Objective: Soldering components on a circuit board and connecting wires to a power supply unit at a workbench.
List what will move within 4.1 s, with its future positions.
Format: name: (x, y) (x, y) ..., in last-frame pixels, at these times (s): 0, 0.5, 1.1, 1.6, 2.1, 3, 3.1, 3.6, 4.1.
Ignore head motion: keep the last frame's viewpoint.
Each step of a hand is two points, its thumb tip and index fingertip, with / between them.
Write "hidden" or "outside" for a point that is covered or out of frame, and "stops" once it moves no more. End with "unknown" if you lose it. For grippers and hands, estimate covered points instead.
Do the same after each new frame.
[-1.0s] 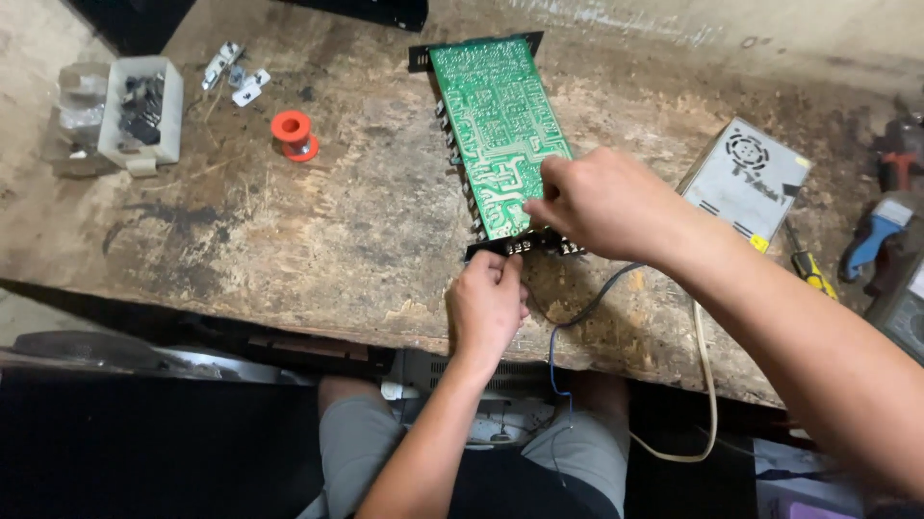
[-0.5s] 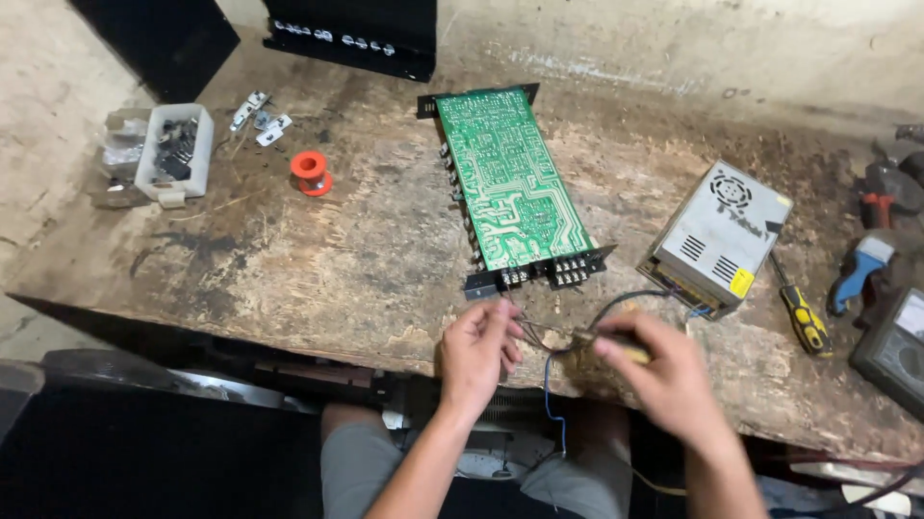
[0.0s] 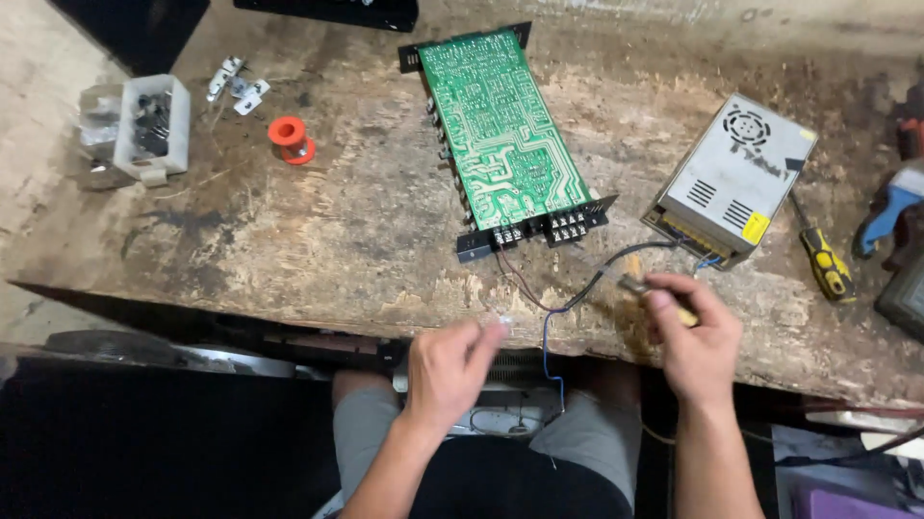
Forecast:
yellow-handled screwdriver: (654, 297) (633, 360) (637, 409) (636, 360) (609, 248) (571, 215) (560, 209) (538, 209) hidden
left hand: (500, 334)/(471, 368) (546, 373)/(524, 370) (572, 382)/(576, 366) (578, 382)/(576, 374) (539, 268)/(540, 279) (524, 260)/(527, 284) (523, 261)/(527, 282) (527, 257)/(529, 278) (533, 252)/(531, 275)
right hand: (654, 294)/(651, 281) (607, 392)/(622, 365) (595, 407)/(599, 400) (596, 371)/(606, 382) (608, 266)/(615, 237) (570, 223)/(562, 206) (561, 220)/(552, 200) (532, 189)/(544, 181) (537, 199)/(537, 174)

